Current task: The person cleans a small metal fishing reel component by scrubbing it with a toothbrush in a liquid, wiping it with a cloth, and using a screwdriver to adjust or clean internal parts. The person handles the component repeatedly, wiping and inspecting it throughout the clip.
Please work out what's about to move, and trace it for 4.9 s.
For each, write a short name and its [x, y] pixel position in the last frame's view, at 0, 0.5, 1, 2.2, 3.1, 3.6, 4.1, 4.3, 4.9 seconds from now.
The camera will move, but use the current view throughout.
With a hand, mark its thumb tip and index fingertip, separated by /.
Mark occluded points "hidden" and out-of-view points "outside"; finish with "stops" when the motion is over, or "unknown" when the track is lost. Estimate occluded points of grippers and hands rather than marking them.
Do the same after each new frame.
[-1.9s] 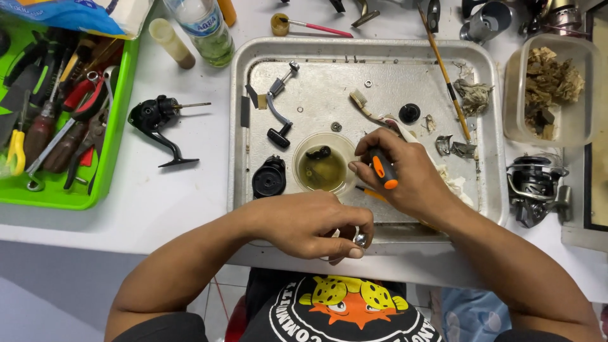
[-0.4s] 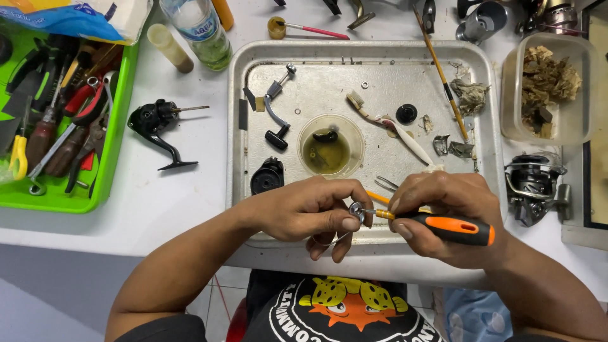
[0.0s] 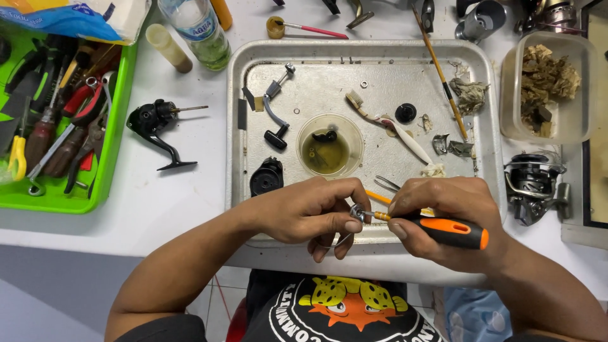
black and orange screwdriver: [441, 230] [435, 228] [433, 241] [425, 257] [425, 255] [427, 253] [422, 249] [419, 250] [420, 244]
right hand: [391, 222]/[397, 215] [385, 231]/[391, 221] [380, 238]/[385, 229] [373, 242]/[380, 233] [373, 242]/[378, 233] [375, 242]/[375, 234] [377, 236]/[374, 234] [378, 241]/[371, 232] [379, 233]/[371, 231]

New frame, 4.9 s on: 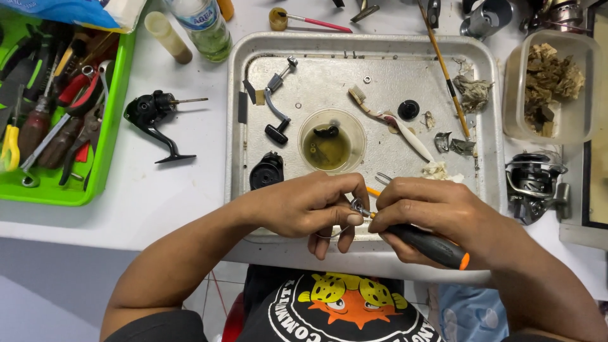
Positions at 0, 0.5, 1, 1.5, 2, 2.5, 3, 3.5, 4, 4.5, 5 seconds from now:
black and orange screwdriver: [424, 242] [440, 225] [428, 231] [425, 234] [421, 239] [423, 242] [463, 227] [436, 228] [435, 230] [475, 204] [405, 147]
curved reel bail wire with chrome end: [356, 206] [358, 207] [358, 210] [356, 206] [356, 204] [356, 207] [355, 213] [357, 219] [358, 222] [357, 223] [354, 209]
left hand: [360, 218]/[359, 217] [359, 219]/[355, 215] [362, 223]/[356, 214] [362, 218]/[358, 213] [362, 215]/[359, 215] [362, 217]/[360, 220] [361, 224]/[363, 230] [360, 229]/[363, 233] [361, 235]/[367, 239] [360, 234]/[365, 241] [356, 220]/[363, 226]
right hand: [382, 231]/[374, 228] [394, 227]/[395, 216] [387, 229]/[387, 223] [381, 231]/[382, 223] [381, 228]/[381, 220] [385, 234]/[380, 225] [413, 229]/[410, 218] [389, 236]/[386, 224] [389, 239]/[384, 230] [421, 206]/[421, 196] [397, 166]/[423, 160]

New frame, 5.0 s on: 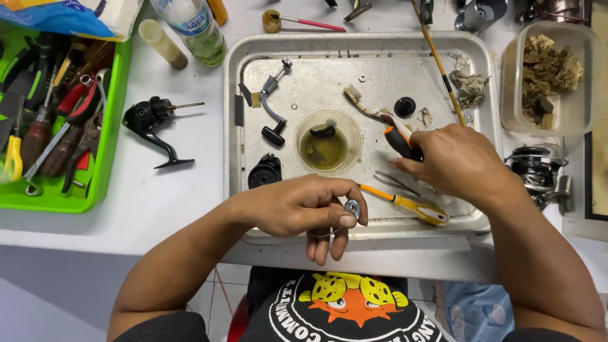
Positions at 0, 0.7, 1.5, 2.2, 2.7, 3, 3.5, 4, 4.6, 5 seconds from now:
black and orange screwdriver: [403, 144] [389, 149] [390, 158] stops
curved reel bail wire with chrome end: [351, 209] [338, 198] [349, 200] [350, 202] [352, 209] [344, 208] [346, 210] [350, 215] [355, 206] [349, 217]
left hand: [353, 220]/[361, 225] [341, 207]/[349, 210] [355, 211]/[364, 212] [352, 206]/[360, 210] [356, 222]/[347, 217] [346, 216]/[341, 204] [348, 214]/[334, 209] [351, 214]/[342, 209] [339, 197]/[339, 205] [346, 219]/[332, 214]
right hand: [396, 164]/[422, 157] [372, 152]/[380, 137] [360, 206]/[361, 199] [356, 216]/[356, 205] [358, 223]/[357, 214] [354, 216]/[351, 208] [362, 219]/[351, 210] [371, 227]/[358, 213] [361, 206]/[361, 195] [364, 231]/[353, 216]

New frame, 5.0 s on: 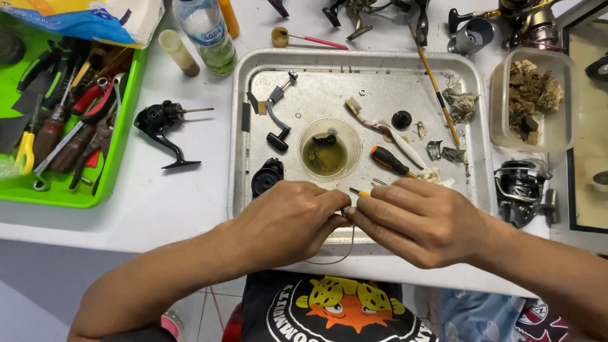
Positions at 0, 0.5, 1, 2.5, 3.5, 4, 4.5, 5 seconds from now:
curved reel bail wire with chrome end: [349, 214] [348, 211] [366, 196] [355, 132] [364, 154] [353, 144] [361, 153] [369, 151]
left hand: [346, 217]/[332, 213] [328, 210]/[342, 210] [354, 210]/[367, 188] [345, 139]/[356, 127] [356, 157]/[367, 147] [339, 148]/[352, 137] [346, 158]/[360, 142] [271, 140]/[283, 155]
right hand: [364, 224]/[353, 211] [355, 228]/[352, 217] [372, 220]/[369, 206] [373, 201]/[376, 195] [373, 140]/[383, 141] [367, 215]/[360, 197] [375, 170]/[379, 163] [393, 139]/[392, 149]

